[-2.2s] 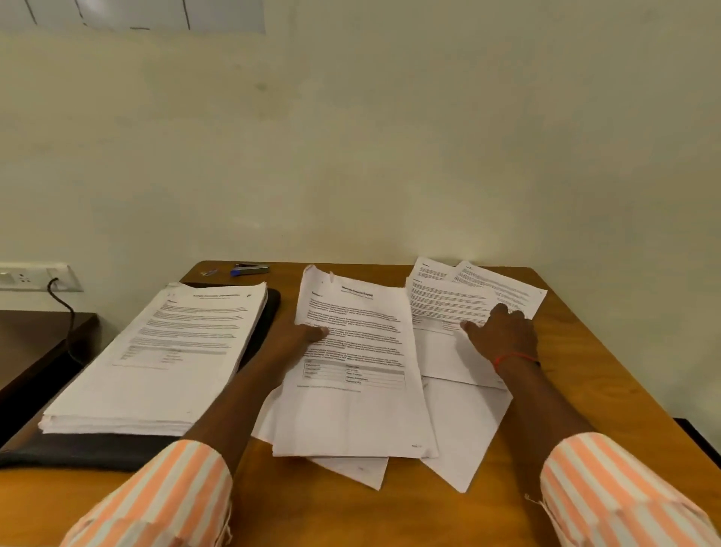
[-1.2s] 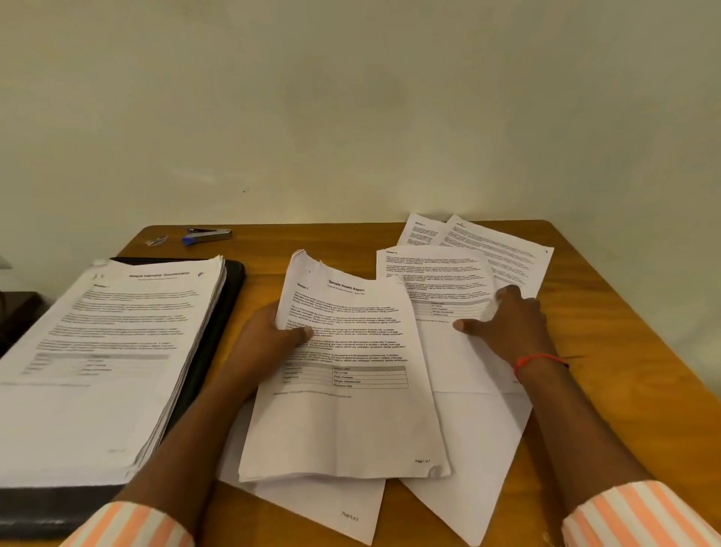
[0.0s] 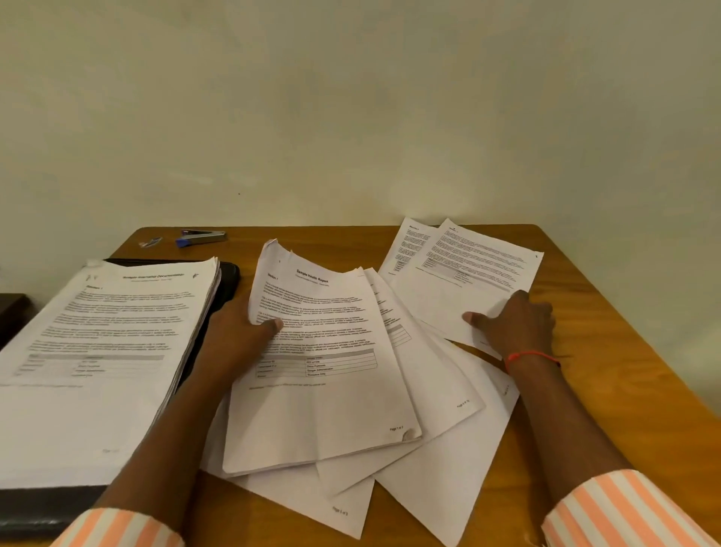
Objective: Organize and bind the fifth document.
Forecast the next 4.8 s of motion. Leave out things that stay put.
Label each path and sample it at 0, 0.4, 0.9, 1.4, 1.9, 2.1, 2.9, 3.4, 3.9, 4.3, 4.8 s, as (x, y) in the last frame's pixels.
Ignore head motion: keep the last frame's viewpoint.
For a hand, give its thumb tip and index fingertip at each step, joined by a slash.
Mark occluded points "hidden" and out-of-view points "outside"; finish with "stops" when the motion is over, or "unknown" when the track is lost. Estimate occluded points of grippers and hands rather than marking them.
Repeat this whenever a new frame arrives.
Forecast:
stack of printed report pages: (318, 361) (319, 359) (320, 337) (325, 344) (287, 307) (319, 341) (322, 345) (294, 290) (324, 348) (327, 354) (330, 350)
printed sheet: (467, 282) (471, 262) (429, 241) (419, 247) (399, 288) (422, 334) (419, 347) hidden hidden hidden hidden
printed sheet: (406, 246) (406, 246) (406, 246) (406, 246) (406, 246) (406, 246) (465, 263) (362, 384) (421, 338) stops
printed sheet: (456, 462) (456, 462) (456, 462) (456, 462) (456, 462) (456, 462) (456, 462) (456, 462) (457, 459) (467, 387) (473, 232)
left hand: (282, 316)/(273, 295) (283, 312)/(274, 292) (277, 303)/(269, 277) (285, 304)/(278, 285) (259, 282)/(253, 258) (279, 308)/(274, 282) (278, 309)/(273, 292) (252, 289)/(243, 266) (278, 311)/(271, 292) (283, 313)/(275, 294) (286, 310)/(278, 292)
right hand: (463, 315)/(508, 301) (496, 300)/(512, 279) (470, 291)/(482, 271) (462, 296)/(473, 277) (425, 315)/(432, 297) (400, 331)/(400, 321) (473, 305)/(485, 299) (399, 334)/(403, 330) (441, 384)/(448, 361) (459, 330)/(470, 338) (536, 272)/(543, 269)

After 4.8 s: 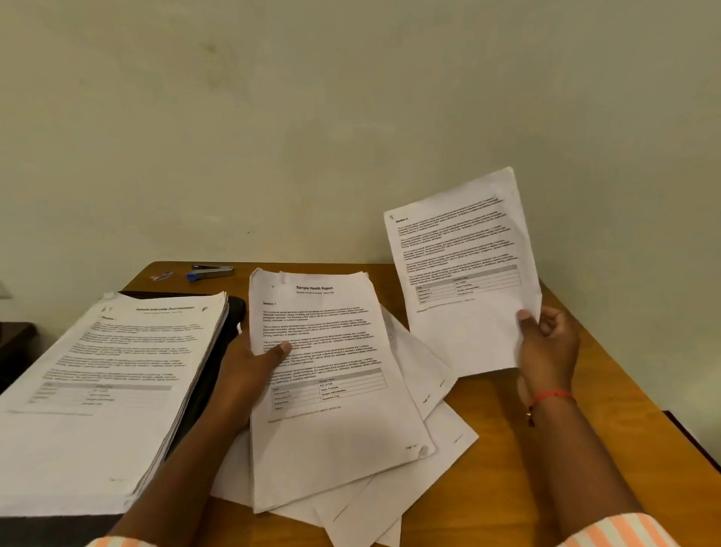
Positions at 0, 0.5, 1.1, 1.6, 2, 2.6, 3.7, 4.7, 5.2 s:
stack of printed report pages: (330, 383) (331, 383) (254, 316) (304, 363) (344, 401) stops
printed sheet: (400, 485) (400, 485) (400, 485) (400, 485) (400, 485) (332, 541) (411, 298) hidden hidden
printed sheet: hidden hidden hidden hidden hidden hidden (465, 292) (396, 280) (396, 280)
printed sheet: (464, 274) (451, 277) (408, 317) (358, 428) (448, 437) stops
printed sheet: (234, 474) (234, 474) (234, 474) (234, 474) (234, 474) (247, 476) (550, 282) (512, 304) (511, 303)
left hand: (289, 343)/(283, 326) (287, 342)/(283, 327) (223, 318)/(204, 303) unknown
right hand: (524, 312)/(530, 309) (513, 312)/(519, 309) (469, 318)/(473, 316) (404, 360)/(420, 373) (401, 340)/(405, 332) (408, 325)/(416, 329) (579, 305)/(576, 299) (580, 297)/(571, 294) (579, 294)/(570, 288)

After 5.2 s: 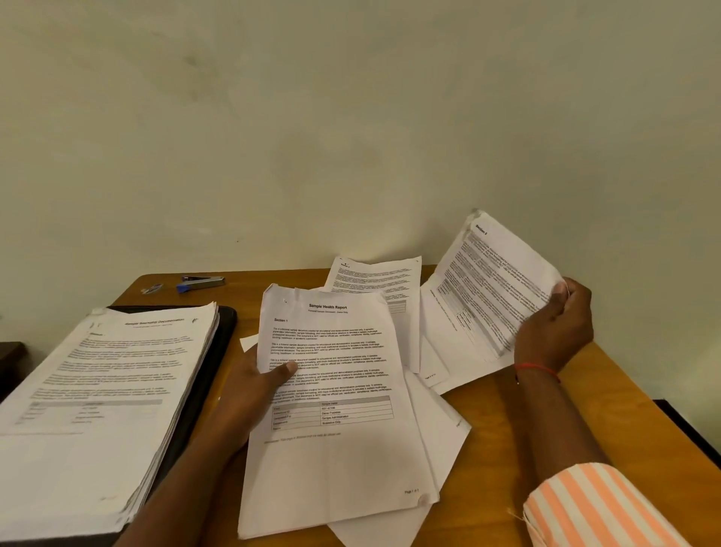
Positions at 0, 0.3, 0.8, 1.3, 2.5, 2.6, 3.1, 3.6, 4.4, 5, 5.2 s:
stack of printed report pages: (335, 406) (333, 400) (338, 408) (265, 350) (331, 387) (329, 364) (323, 325) (307, 350) (286, 449) (289, 444) (288, 441)
printed sheet: (442, 434) (442, 434) (442, 434) (442, 434) (442, 434) (442, 434) (442, 434) (442, 434) (397, 432) (401, 370) (408, 358)
printed sheet: (484, 302) (465, 338) (436, 393) (423, 385) hidden hidden hidden hidden hidden hidden hidden
left hand: (297, 362)/(292, 347) (296, 362)/(291, 342) (304, 363)/(298, 347) (214, 337)/(210, 315) (283, 345)/(263, 321) (281, 332)/(262, 307) (286, 357)/(264, 331) (285, 420)/(256, 392) (237, 452)/(226, 419) (238, 448)/(234, 412) (240, 450)/(231, 409)

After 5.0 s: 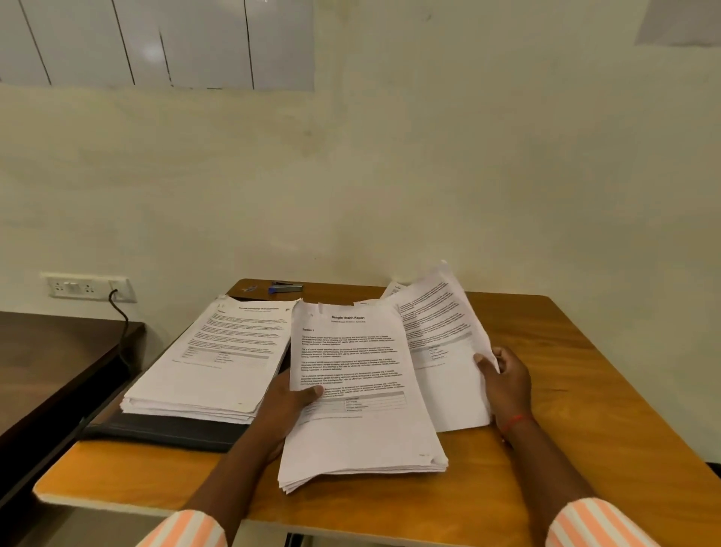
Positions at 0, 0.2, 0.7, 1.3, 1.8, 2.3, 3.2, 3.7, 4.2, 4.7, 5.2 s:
stack of printed report pages: (357, 392) (357, 390) (355, 388) (346, 414) (350, 416) (351, 416) (370, 411) stops
printed sheet: hidden hidden hidden (405, 363) (391, 344) (429, 406) (454, 432) stops
printed sheet: (442, 350) (447, 342) (452, 342) (486, 348) stops
left hand: (323, 389)/(322, 365) (326, 387)/(320, 363) (319, 389)/(315, 365) (306, 413)/(301, 389) (309, 416)/(305, 394) (311, 410)/(309, 386) (329, 396)/(328, 382) unknown
right hand: (477, 354)/(480, 351) (482, 355)/(485, 351) (489, 355)/(492, 352) (409, 356)/(422, 344) (403, 347)/(413, 334) (403, 356)/(407, 354) (372, 309)/(367, 302) (361, 318)/(361, 311) (365, 316)/(364, 308) (367, 306)/(363, 298) (356, 280)/(352, 275)

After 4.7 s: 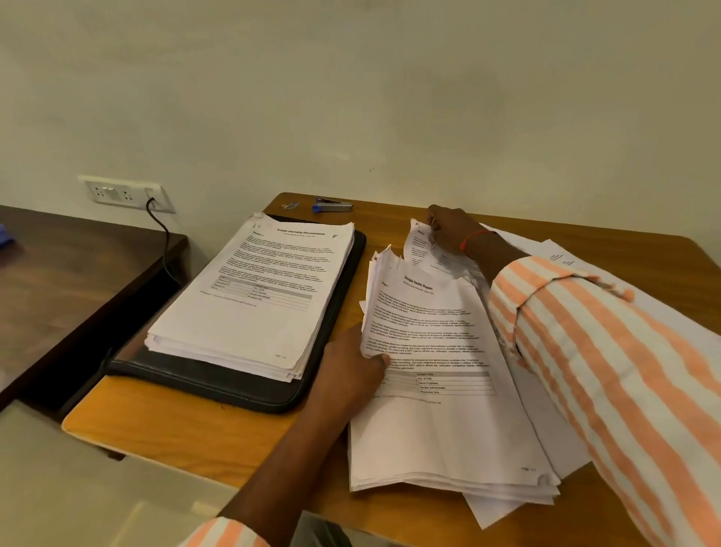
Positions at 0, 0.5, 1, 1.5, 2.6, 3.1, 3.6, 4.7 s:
stack of printed report pages: (439, 378) (437, 380) (433, 365) (426, 353) (364, 322) (358, 316) (411, 348) (435, 387)
printed sheet: (434, 254) (432, 239) (458, 197) outside (478, 462) (478, 464) (602, 376) (583, 395)
printed sheet: (520, 242) (520, 242) (520, 242) (520, 242) (520, 242) (520, 242) (520, 242) (472, 252)
left hand: (389, 348)/(384, 332) (387, 348)/(383, 329) (382, 350)/(379, 322) (378, 349)/(375, 317) (382, 347)/(377, 321) (379, 346)/(373, 321) (366, 337)/(360, 317) (391, 349)/(386, 326)
right hand: (434, 237)/(429, 226) (425, 203)/(420, 195) (438, 136)/(425, 138) outside (440, 251)/(443, 235) (534, 385)/(547, 363) (624, 358)/(636, 345) (476, 244)/(501, 225)

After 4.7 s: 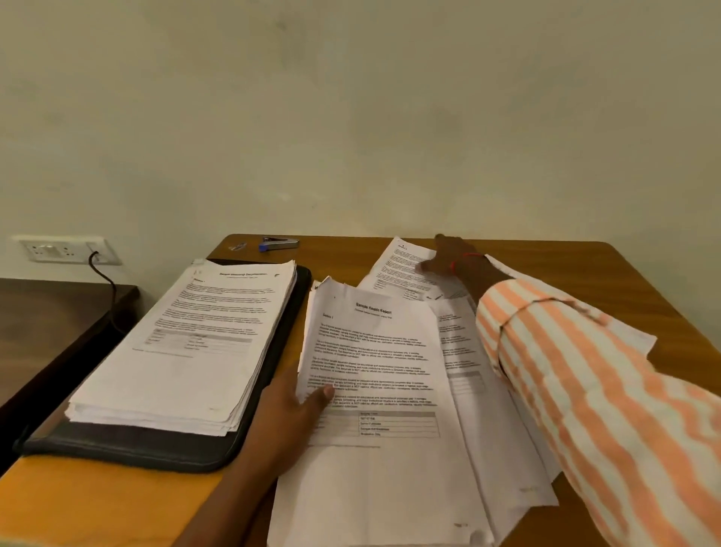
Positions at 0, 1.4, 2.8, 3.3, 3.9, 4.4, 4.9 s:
stack of printed report pages: (377, 417) (376, 412) (312, 369) (351, 390) (367, 400) (385, 410) (392, 347)
printed sheet: (411, 276) (372, 150) (430, 500) (537, 416) (502, 476) hidden hidden
left hand: (331, 384)/(327, 361) (330, 384)/(328, 368) (330, 398)/(311, 363) (329, 396)/(311, 354) (328, 387)/(328, 354) (330, 380)/(328, 348) (310, 295)/(279, 258)
right hand: (416, 268)/(439, 247) (414, 121)/(420, 102) (435, 354)/(484, 320) (594, 371)/(602, 361) (480, 366)/(482, 357) (450, 356)/(445, 337) (478, 312)/(492, 277)

